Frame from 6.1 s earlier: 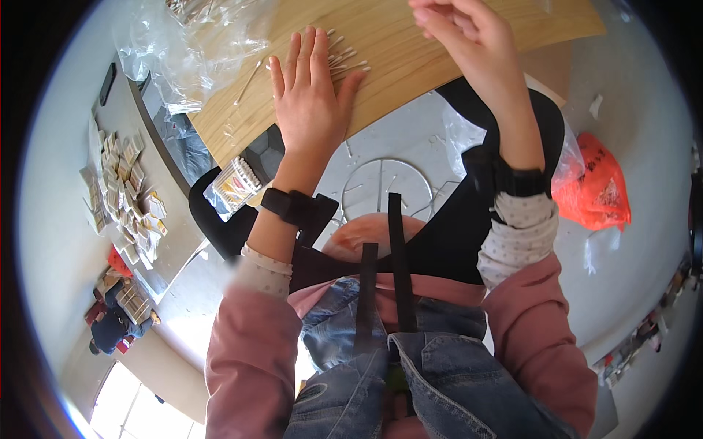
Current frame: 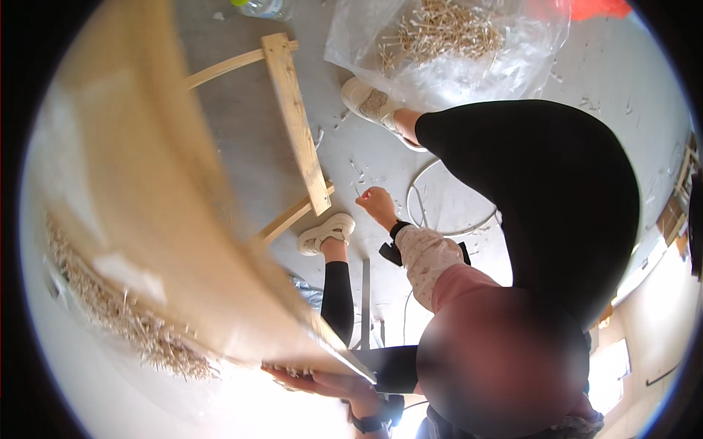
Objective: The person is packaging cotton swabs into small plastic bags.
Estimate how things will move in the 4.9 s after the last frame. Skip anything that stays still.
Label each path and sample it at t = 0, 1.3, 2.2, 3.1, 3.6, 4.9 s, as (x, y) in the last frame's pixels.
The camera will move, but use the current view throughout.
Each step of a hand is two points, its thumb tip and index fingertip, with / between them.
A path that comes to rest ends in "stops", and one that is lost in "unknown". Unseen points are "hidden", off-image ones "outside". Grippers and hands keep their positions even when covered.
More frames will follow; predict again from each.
single cotton swab: (357, 191) (648, 151) outside outside outside hidden
right hand: (358, 200)/(363, 199) (620, 148)/(628, 162) outside outside outside (309, 349)/(293, 358)

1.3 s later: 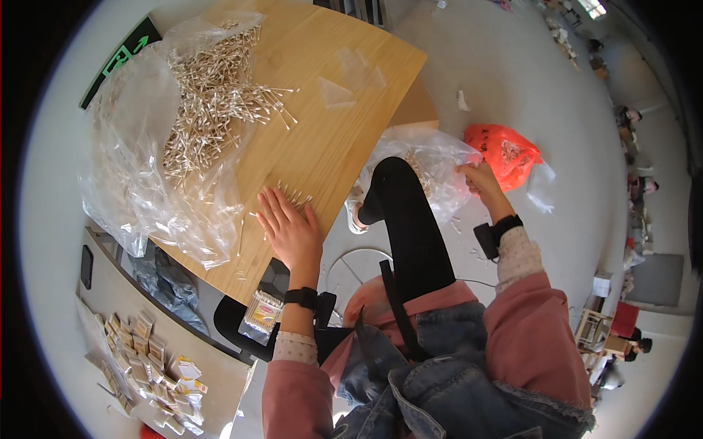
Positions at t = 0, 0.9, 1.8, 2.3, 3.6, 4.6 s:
small bunch of cotton swabs: (288, 200) (288, 200) (288, 200) (288, 200) (283, 212) (279, 215)
single cotton swab: (469, 166) (436, 174) (479, 191) (453, 208) hidden hidden
right hand: (460, 168)/(463, 171) (440, 174)/(419, 160) (477, 191)/(463, 165) (450, 205)/(429, 173) (299, 210)/(288, 203) (292, 209)/(281, 201)

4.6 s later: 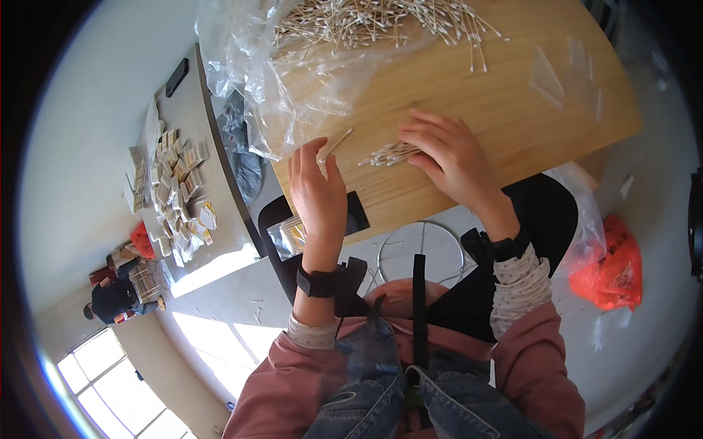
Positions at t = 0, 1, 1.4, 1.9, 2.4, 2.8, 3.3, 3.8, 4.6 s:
small bunch of cotton swabs: (395, 154) (400, 132) (405, 138) (403, 138) (396, 145) (400, 145) (403, 144) (402, 146) (397, 148)
left hand: (332, 156)/(329, 141) (447, 168)/(397, 118) (448, 175)/(399, 120) (410, 158)/(377, 112) (355, 155)/(338, 123) unknown
right hand: (415, 157)/(408, 140) (461, 126)/(455, 104) (453, 128)/(446, 108) (461, 125)/(450, 100) (441, 117)/(434, 87) (447, 111)/(430, 86) (446, 115)/(443, 87) (436, 131)/(432, 111) (422, 149)/(425, 147)

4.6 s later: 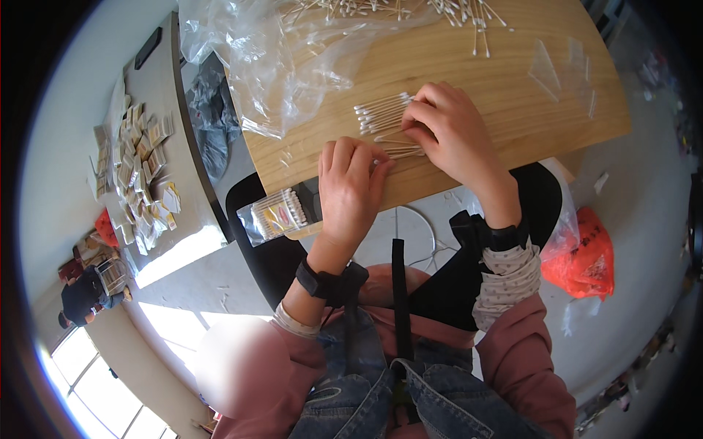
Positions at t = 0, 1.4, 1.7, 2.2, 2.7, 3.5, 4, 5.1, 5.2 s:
left hand: (387, 162)/(380, 158) (385, 168)/(379, 162) (387, 168)/(378, 163) (384, 168)/(378, 165) (376, 180)/(372, 176) (383, 154)/(383, 149) (382, 148)/(379, 140) (375, 122)/(373, 117) (376, 122)/(375, 118)
right hand: (414, 127)/(418, 126) (476, 102)/(467, 79) (452, 120)/(450, 108) (561, 219)/(564, 216) (527, 132)/(530, 109) (447, 115)/(442, 103) (419, 147)/(428, 137) (428, 150)/(438, 149) (426, 145)/(435, 141)

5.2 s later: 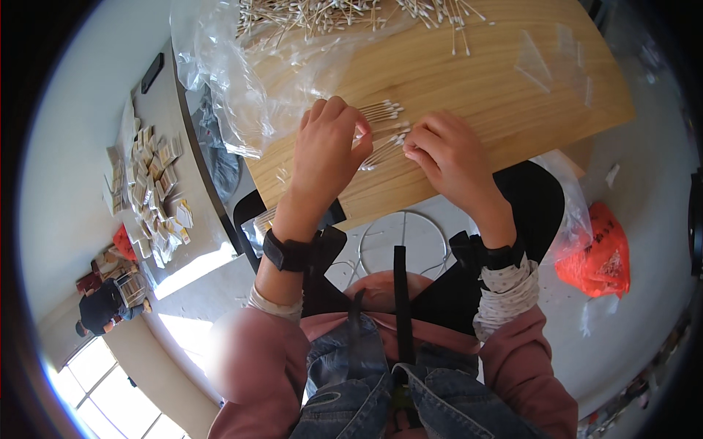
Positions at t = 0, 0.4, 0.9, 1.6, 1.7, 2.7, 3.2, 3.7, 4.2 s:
small bunch of cotton swabs: (378, 130) (378, 130) (382, 138) (383, 145) (383, 145) (392, 141) hidden hidden hidden
left hand: (363, 134)/(361, 129) (361, 134)/(357, 127) (354, 146)/(371, 110) (325, 145)/(321, 113) (325, 145)/(321, 113) (428, 174)/(373, 118) unknown
right hand: (412, 151)/(419, 147) (410, 129)/(410, 111) (593, 223)/(595, 219) (433, 105)/(419, 76) (431, 107)/(416, 78) (446, 133)/(430, 143) (440, 139)/(432, 150) (443, 134)/(426, 140) (443, 131)/(426, 133)

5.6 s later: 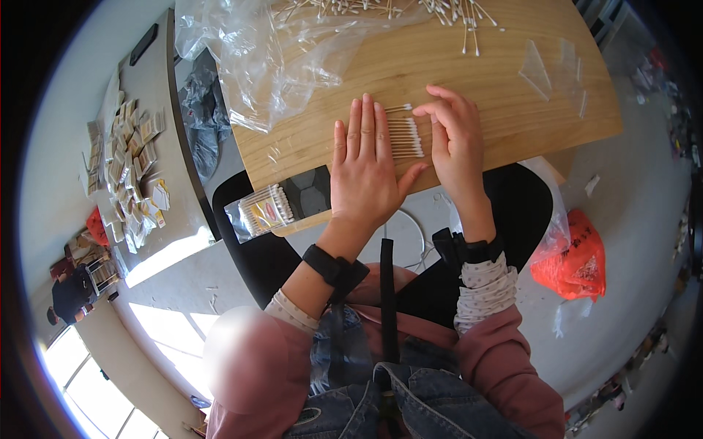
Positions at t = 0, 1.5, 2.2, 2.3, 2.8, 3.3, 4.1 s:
small bunch of cotton swabs: hidden (396, 136) (402, 123) (402, 136) (376, 154) (362, 154) (309, 169)
right hand: (437, 121)/(422, 110) (428, 144)/(428, 135) (417, 143)/(411, 131) (465, 147)/(463, 141) (514, 137)/(514, 111) (383, 119)/(362, 84) (333, 130)/(327, 106)

